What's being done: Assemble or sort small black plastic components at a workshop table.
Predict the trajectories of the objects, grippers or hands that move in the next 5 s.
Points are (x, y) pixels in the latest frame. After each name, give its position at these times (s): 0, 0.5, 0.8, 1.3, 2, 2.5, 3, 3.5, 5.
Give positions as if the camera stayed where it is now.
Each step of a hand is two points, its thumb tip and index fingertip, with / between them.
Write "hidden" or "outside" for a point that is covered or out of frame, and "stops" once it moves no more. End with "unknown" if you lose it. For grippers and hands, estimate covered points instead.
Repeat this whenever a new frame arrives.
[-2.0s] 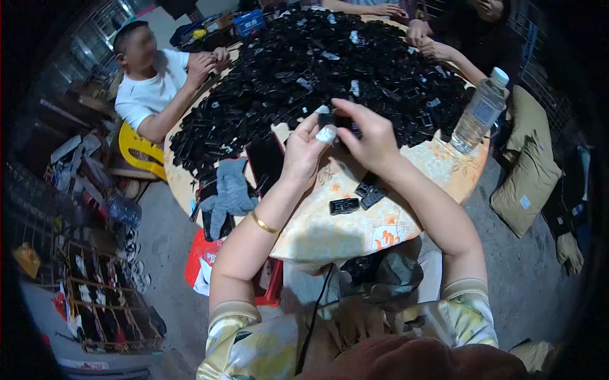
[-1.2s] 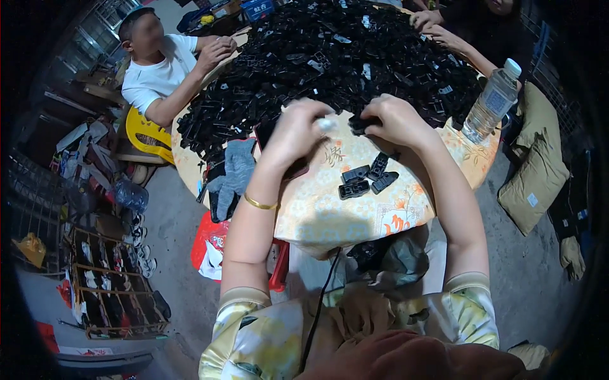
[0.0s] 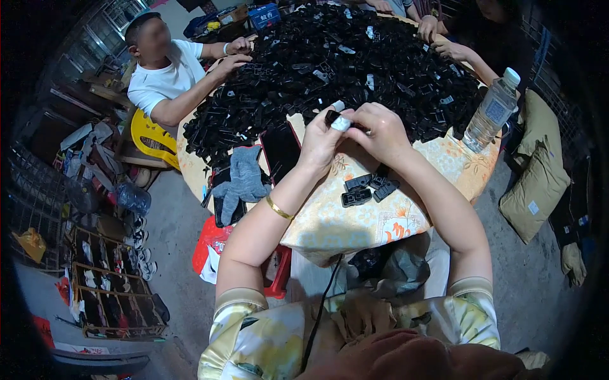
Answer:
black plastic buckle: (335, 119) (361, 159) (365, 170) stops
black plastic buckle: hidden hidden hidden (347, 115) (349, 114) (343, 109) (335, 114) (365, 156) hidden
left hand: (347, 116)/(349, 108) (369, 168)/(371, 152) (324, 125)/(323, 109) (343, 127)/(345, 115) (338, 119)/(342, 103) (344, 121)/(343, 102) (341, 114)/(343, 105) (369, 163)/(371, 150) (343, 119)/(343, 102)
right hand: (349, 129)/(348, 114) (384, 110)/(380, 97) (374, 124)/(372, 116) (361, 105)/(358, 90) (355, 123)/(350, 106) (356, 119)/(351, 103) (346, 128)/(347, 112) (374, 115)/(366, 101) (352, 122)/(356, 107)

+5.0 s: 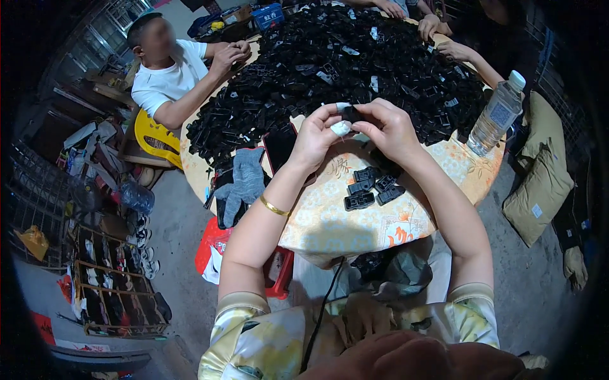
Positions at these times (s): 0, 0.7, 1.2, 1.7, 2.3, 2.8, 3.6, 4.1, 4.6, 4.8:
black plastic buckle: (350, 115) (360, 143) (373, 170) stops
black plastic buckle: hidden hidden hidden (362, 118) (353, 109) (351, 110) (349, 143) (348, 164) stops
black plastic buckle: hidden hidden hidden hidden hidden hidden hidden (401, 129) (365, 108) (367, 109)
left hand: (347, 121)/(347, 105) (361, 143)/(358, 125) (370, 121)/(358, 108) (361, 130)/(356, 115) (353, 118)/(351, 100) (352, 115)/(351, 100) (369, 151)/(370, 145) (366, 125)/(362, 104) (363, 120)/(362, 105) (361, 118)/(358, 100)
right hand: (355, 125)/(359, 110) (405, 97)/(412, 86) (390, 111)/(395, 104) (362, 122)/(357, 105) (364, 118)/(362, 102) (361, 119)/(362, 100) (398, 112)/(396, 104) (406, 136)/(402, 120) (372, 118)/(369, 102) (372, 117)/(370, 100)

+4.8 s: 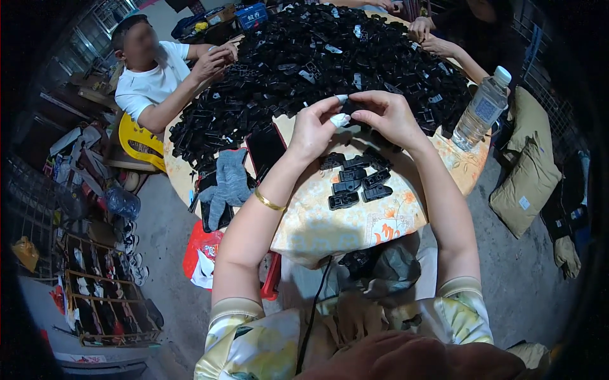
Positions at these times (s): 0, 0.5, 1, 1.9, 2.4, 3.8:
black plastic buckle: (349, 107) (348, 109) (354, 166) stops
left hand: (344, 116)/(341, 99) (355, 120)/(351, 104) (353, 136)/(356, 129) (335, 113)/(324, 96) (189, 115)/(171, 127) (336, 103)/(316, 71)
right hand: (355, 115)/(353, 98) (355, 111)/(352, 98) (377, 142)/(378, 128) (362, 103)/(367, 91) (370, 97)/(378, 87) (354, 138)/(354, 124)

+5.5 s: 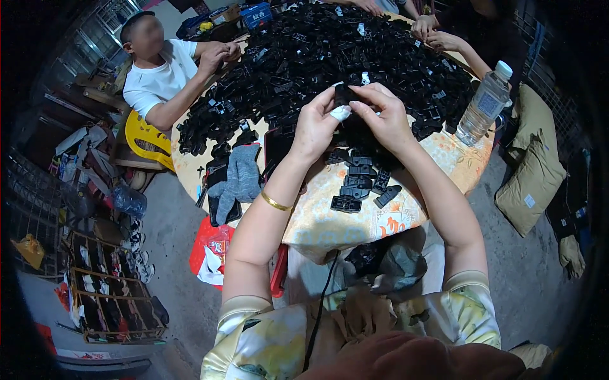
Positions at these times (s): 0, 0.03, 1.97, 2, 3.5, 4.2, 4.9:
black plastic buckle: (343, 97) (343, 97) (359, 134) (359, 130) (333, 152) hidden hidden
left hand: (349, 108)/(346, 89) (350, 108)/(347, 89) (360, 145)/(356, 131) (360, 141)/(355, 128) (333, 159)/(330, 136) (382, 209)/(392, 194) (352, 125)/(352, 109)
right hand: (354, 105)/(351, 89) (354, 106)/(351, 90) (408, 178)/(410, 166) (404, 184)/(407, 165) (410, 235)/(411, 226) (401, 135)/(409, 120) (398, 122)/(398, 116)

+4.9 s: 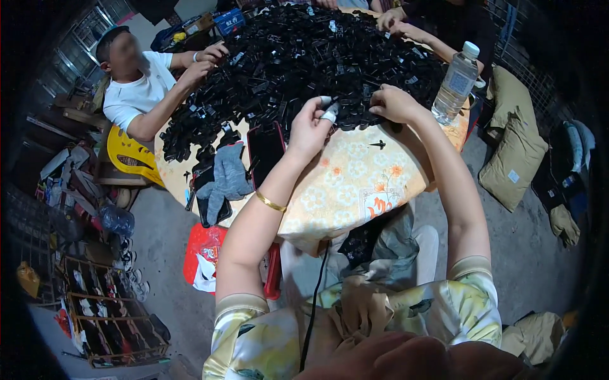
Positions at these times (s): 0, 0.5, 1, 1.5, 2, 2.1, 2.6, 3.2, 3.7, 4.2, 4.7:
black plastic buckle: (330, 103) (323, 100) (314, 105) (326, 104) (326, 106) (327, 106) (323, 106) (323, 101) (355, 156) stops
black plastic buckle: hidden hidden hidden hidden hidden hidden hidden hidden hidden (335, 132) (320, 109)
left hand: (330, 116)/(328, 101) (320, 106)/(327, 97) (322, 112)/(316, 96) (323, 118)/(319, 105) (329, 119)/(326, 108) (329, 120)/(324, 109) (330, 120)/(324, 106) (323, 106)/(315, 91) (336, 145)/(332, 137) (330, 141)/(326, 124) (325, 119)/(318, 97)
right hand: (374, 110)/(374, 104) (366, 96)/(364, 89) (331, 108)/(319, 89) (340, 94)/(333, 90) (336, 97)/(328, 99) (336, 97)/(327, 99) (332, 102)/(326, 101) (331, 112)/(324, 99) (377, 86)/(382, 83) (357, 89)/(351, 74) (330, 105)/(330, 101)

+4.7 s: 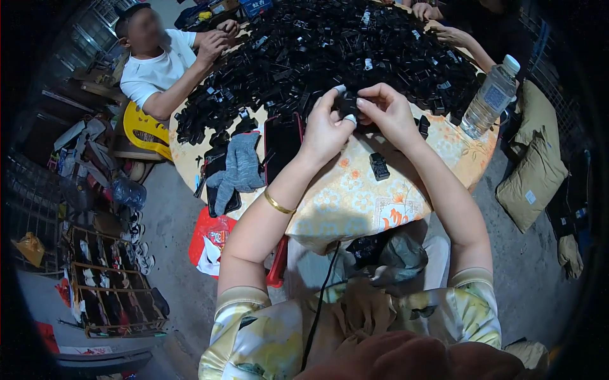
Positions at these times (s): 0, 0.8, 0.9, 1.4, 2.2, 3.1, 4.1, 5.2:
black plastic buckle: (346, 104) (351, 102) (351, 102) (339, 98) (361, 175) stops
black plastic buckle: hidden hidden hidden hidden hidden (360, 110) (361, 121) (378, 164)
left hand: (351, 116)/(345, 91) (350, 112)/(351, 99) (349, 116)/(350, 100) (348, 103)/(345, 86) (350, 131)/(351, 122) (344, 101)/(356, 101) (357, 112)/(363, 111) (364, 131)/(366, 113)
right hand: (357, 101)/(357, 97) (365, 101)/(364, 100) (366, 101)/(365, 98) (381, 84)/(375, 78) (379, 77)/(375, 67) (371, 100)/(363, 93) (368, 118)/(363, 112) (393, 131)/(391, 109)

